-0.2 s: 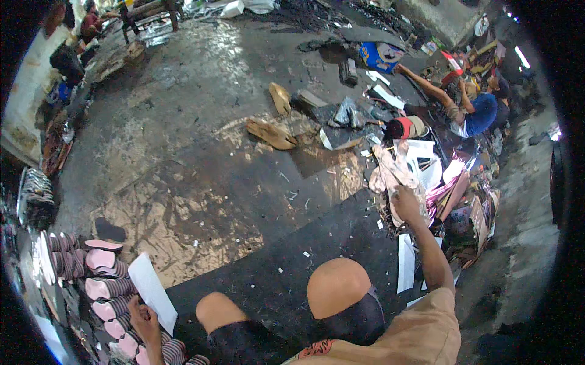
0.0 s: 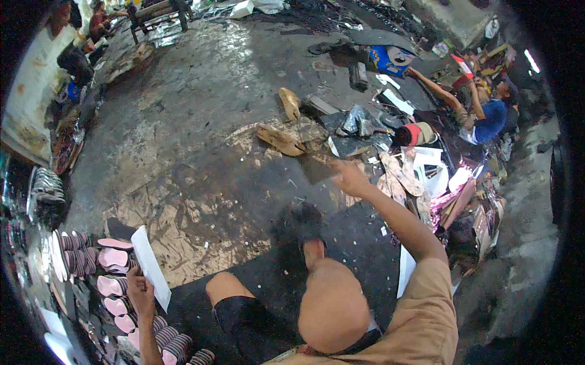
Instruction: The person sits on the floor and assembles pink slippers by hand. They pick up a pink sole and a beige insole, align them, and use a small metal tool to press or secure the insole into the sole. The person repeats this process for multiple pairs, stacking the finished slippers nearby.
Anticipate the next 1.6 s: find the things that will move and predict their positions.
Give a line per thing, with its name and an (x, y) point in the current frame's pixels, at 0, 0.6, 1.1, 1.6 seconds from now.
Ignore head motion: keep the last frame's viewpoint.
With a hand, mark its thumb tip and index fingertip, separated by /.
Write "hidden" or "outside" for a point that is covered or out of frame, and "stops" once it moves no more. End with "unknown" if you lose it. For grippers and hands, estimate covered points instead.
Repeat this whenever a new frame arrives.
white paper sheet: (151, 266) (171, 328) (124, 201) (167, 165)
wooden shoe last: (281, 141) (297, 103) (326, 92) (326, 92)
left hand: (141, 286)/(132, 272) (161, 340)/(145, 331) (109, 210)/(106, 195) (148, 159)/(154, 148)
right hand: (326, 183)/(327, 164) (294, 111)/(308, 99) (369, 109)/(382, 105) (340, 144)/(353, 149)

